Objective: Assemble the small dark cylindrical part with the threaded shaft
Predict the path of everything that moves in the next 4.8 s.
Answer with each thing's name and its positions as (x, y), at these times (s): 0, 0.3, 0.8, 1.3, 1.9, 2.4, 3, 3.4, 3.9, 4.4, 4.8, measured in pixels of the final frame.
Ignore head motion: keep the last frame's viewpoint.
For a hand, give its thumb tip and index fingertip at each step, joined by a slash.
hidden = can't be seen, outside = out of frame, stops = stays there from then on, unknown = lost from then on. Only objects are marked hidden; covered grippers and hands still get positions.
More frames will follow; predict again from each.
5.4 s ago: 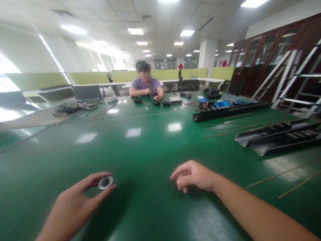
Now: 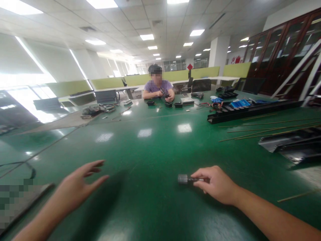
right hand: (195, 184)/(191, 182) (195, 185)/(191, 183) (194, 189)/(193, 185) (194, 190)/(195, 186) (195, 187)/(197, 186) (196, 186)/(198, 185) (197, 185)/(198, 184) (197, 184)/(199, 184) stops

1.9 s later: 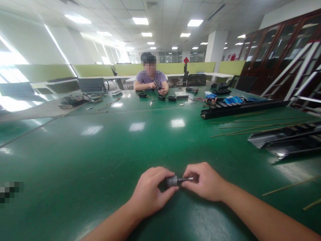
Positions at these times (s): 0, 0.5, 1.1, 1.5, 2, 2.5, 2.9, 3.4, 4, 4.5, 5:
dark and silver cylindrical part with threaded shaft: (176, 181) (175, 180) (175, 179) (173, 178) (173, 176) (172, 176) (172, 176) stops
left hand: (175, 187)/(175, 178) (174, 186)/(174, 178) (174, 185)/(174, 176) (174, 185)/(173, 175) (173, 183)/(172, 173) (172, 182)/(172, 172) (172, 181)/(172, 172) stops
right hand: (184, 185)/(185, 184) (185, 184)/(186, 183) (185, 183)/(187, 182) (186, 182)/(188, 182) (186, 179)/(188, 179) stops

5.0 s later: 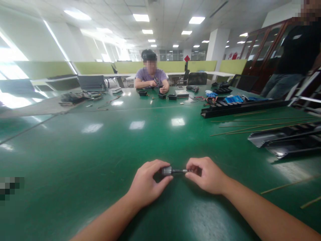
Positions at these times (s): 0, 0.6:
dark and silver cylindrical part with threaded shaft: (170, 171) (164, 164)
left hand: (170, 177)/(170, 168) (167, 169)/(164, 163)
right hand: (187, 175)/(189, 176) (189, 161)/(193, 175)

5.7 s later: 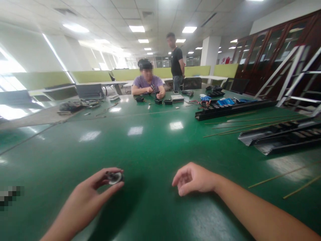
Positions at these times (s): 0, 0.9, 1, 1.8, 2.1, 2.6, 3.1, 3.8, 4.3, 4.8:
dark and silver cylindrical part with threaded shaft: (114, 177) (164, 175) (165, 176) (168, 179) (170, 180) stops
left hand: (129, 183)/(128, 173) (169, 182)/(170, 169) (169, 183)/(169, 169) (169, 185)/(169, 175) (171, 186)/(170, 178) stops
right hand: (179, 199)/(173, 187) (181, 179)/(175, 169) (181, 179)/(175, 168) (178, 186)/(173, 177) (178, 186)/(173, 180) (177, 184)/(173, 181) (176, 186)/(174, 185) stops

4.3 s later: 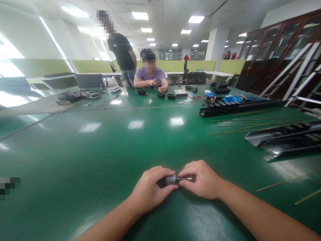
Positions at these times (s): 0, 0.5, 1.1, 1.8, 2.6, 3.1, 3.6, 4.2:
dark and silver cylindrical part with threaded shaft: (174, 179) (174, 179) (174, 178) (173, 178) (172, 176) (172, 175) stops
left hand: (175, 185)/(176, 176) (175, 186)/(176, 176) (174, 185)/(175, 175) (174, 184)/(174, 174) (172, 183)/(173, 174) (171, 180)/(172, 167) (171, 180)/(172, 164) (171, 179)/(171, 164)

